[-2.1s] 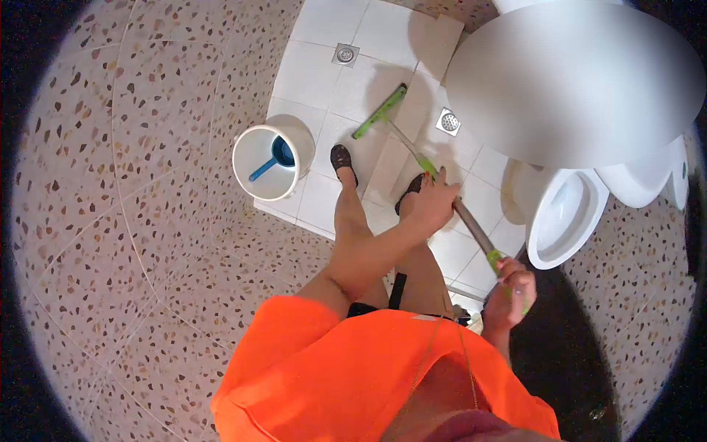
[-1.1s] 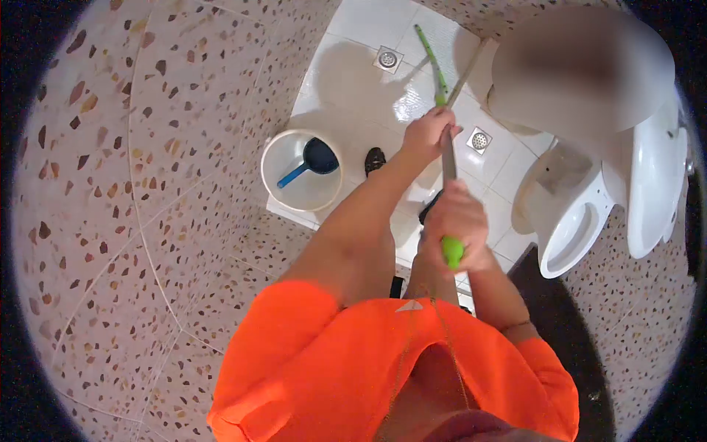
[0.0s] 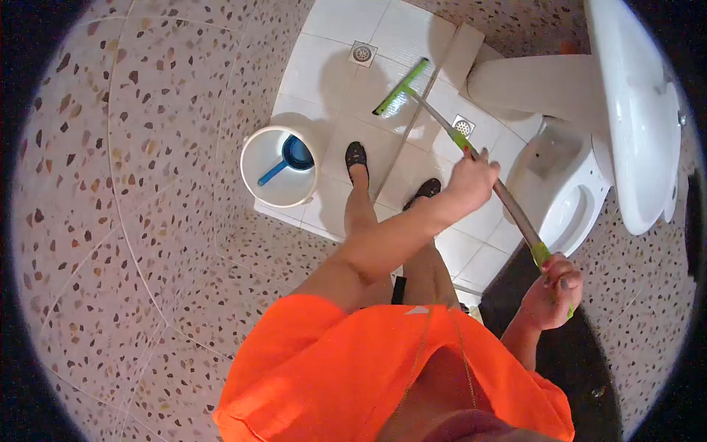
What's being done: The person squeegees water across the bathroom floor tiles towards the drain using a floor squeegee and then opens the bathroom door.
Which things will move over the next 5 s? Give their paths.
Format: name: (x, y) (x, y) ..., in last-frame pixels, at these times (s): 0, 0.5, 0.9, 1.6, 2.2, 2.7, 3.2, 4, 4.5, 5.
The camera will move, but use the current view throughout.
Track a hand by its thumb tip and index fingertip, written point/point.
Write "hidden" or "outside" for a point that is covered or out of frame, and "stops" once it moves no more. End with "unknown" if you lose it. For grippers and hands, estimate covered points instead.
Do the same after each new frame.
green and steel floor squeegee: (458, 138) (438, 121) (433, 105) (416, 87) (369, 88) (436, 114) (353, 251) (377, 228) (496, 175) (460, 154)
white bucket with blue dipper: (281, 166) (281, 166) (281, 166) (342, 67) (377, 15) stops
left hand: (487, 178)/(486, 172) (462, 146)/(461, 141) (309, 178)/(332, 187) (309, 107)/(316, 106) (420, 127)/(427, 102) (436, 112)/(428, 108) (354, 240)/(344, 237) (375, 216)/(375, 211) (473, 154)/(473, 152) (457, 168)/(455, 164)
right hand: (564, 283)/(558, 289) (549, 215)/(543, 222) (593, 233)/(589, 239) (568, 178)/(569, 189) (573, 209)/(571, 207) (538, 175)/(538, 184) (370, 271)/(374, 265) (418, 252)/(416, 247) (585, 238)/(583, 237) (552, 250)/(544, 257)

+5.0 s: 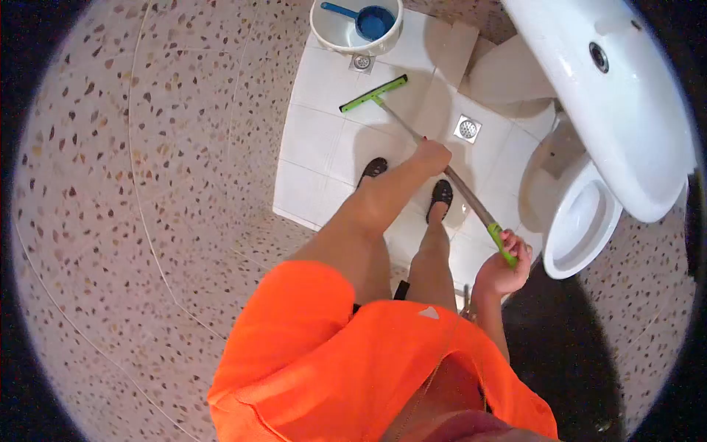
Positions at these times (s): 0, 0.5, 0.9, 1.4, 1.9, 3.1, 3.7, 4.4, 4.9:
green and steel floor squeegee: (424, 144) (410, 135) (436, 170) (537, 293) (550, 238) (505, 269) (535, 278) (489, 249) (497, 266)
left hand: (439, 162)/(436, 159) (424, 168)/(423, 165) (436, 160)/(431, 156) (511, 311)/(511, 301) (537, 215)/(541, 211) (477, 266)/(478, 258) (519, 258)/(523, 252) (459, 246)/(462, 239) (465, 253)/(471, 249)
right hand: (526, 244)/(516, 252) (481, 285)/(468, 288) (456, 259)/(459, 265) outside (521, 295)/(524, 300) (458, 362)/(458, 366) (490, 338)/(496, 342) (414, 329)/(417, 340) (431, 354)/(437, 358)

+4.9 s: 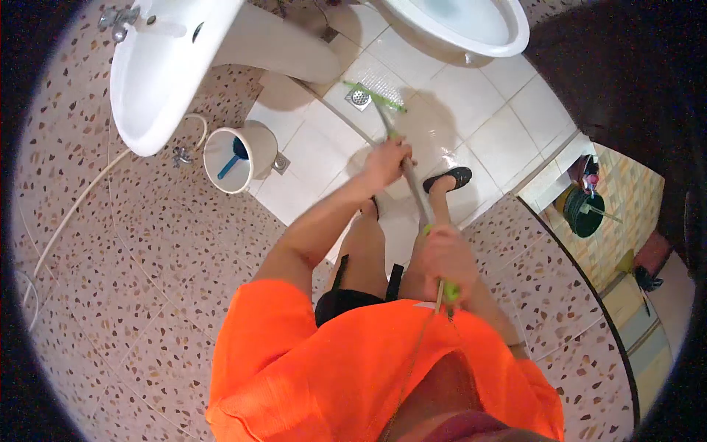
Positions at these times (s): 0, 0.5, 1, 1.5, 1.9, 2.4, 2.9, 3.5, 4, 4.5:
green and steel floor squeegee: (398, 140) (405, 108) (433, 141) (443, 147) (466, 124) (423, 126) (455, 142) (482, 133) (407, 157) (471, 155)
left hand: (408, 163)/(406, 154) (413, 122)/(407, 113) (427, 148)/(422, 140) (435, 153)/(432, 147) (441, 132)/(441, 126) (422, 147)/(415, 143) (448, 167)/(440, 161) (475, 149)/(466, 143) (413, 180)/(405, 175) (465, 173)/(456, 165)
right hand: (422, 277)/(430, 274) (441, 208)/(443, 211) (507, 220)/(511, 231) (521, 204)/(519, 209) (549, 188)/(554, 193) (479, 212)/(482, 206) (515, 234)/(516, 229) (483, 254)/(491, 254) (395, 302)/(404, 295) (486, 296)/(501, 298)

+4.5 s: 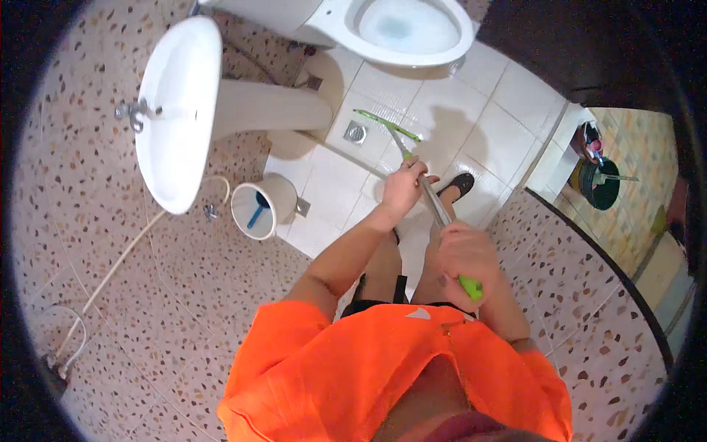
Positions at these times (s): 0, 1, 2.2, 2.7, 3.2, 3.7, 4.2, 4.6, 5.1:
green and steel floor squeegee: (413, 164) (601, 177) outside outside (527, 28) (521, 102) (582, 123) (512, 177) (448, 188)
dark brown door: (580, 53) hidden (617, 209) stops
right hand: (436, 280)/(448, 278) (612, 191)/(616, 194) unknown

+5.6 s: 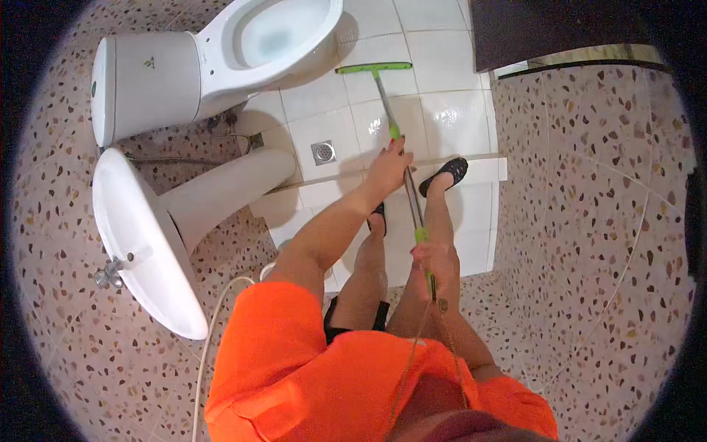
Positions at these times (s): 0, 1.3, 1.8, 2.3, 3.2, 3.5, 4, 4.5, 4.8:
green and steel floor squeegee: (397, 137) (415, 197) (322, 217) (304, 230) (336, 239) (452, 242) (393, 205) (282, 220) (279, 225)
left hand: (407, 168)/(407, 160) (426, 202)/(424, 198) (340, 234)/(339, 230) (328, 246)/(324, 241) (344, 253)/(342, 248) (453, 222)/(452, 221) (401, 206)/(397, 204) (291, 235)/(290, 232) (290, 246)/(288, 242)
right hand: (421, 254)/(420, 251) (360, 279)/(365, 283) (265, 320)/(274, 325) (254, 333)/(263, 336) (311, 358)/(328, 357) (422, 348)/(440, 346) (323, 298)/(321, 294) (217, 324)/(225, 320) (226, 335)/(229, 331)

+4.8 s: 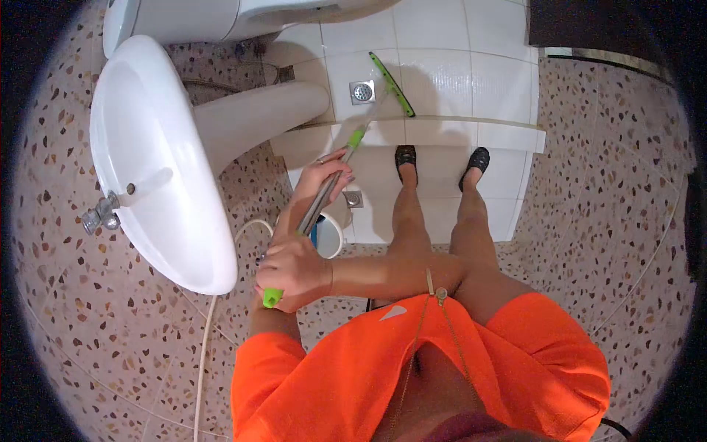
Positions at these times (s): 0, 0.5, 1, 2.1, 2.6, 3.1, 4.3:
green and steel floor squeegee: (351, 146) (398, 160) (435, 89) (425, 103) (390, 90) (454, 122) (480, 114)
left hand: (348, 177)/(348, 171) (394, 196)/(396, 183) (428, 100)/(428, 93) (425, 125)/(428, 125) (403, 101)/(401, 98) (468, 140)/(461, 135) (486, 139)/(483, 133)
right hand: (268, 290)/(275, 284) (374, 337)/(374, 326) (460, 213)/(472, 213) (468, 252)/(486, 245) (456, 186)/(463, 183) (531, 225)/(540, 225) (532, 223)/(535, 217)

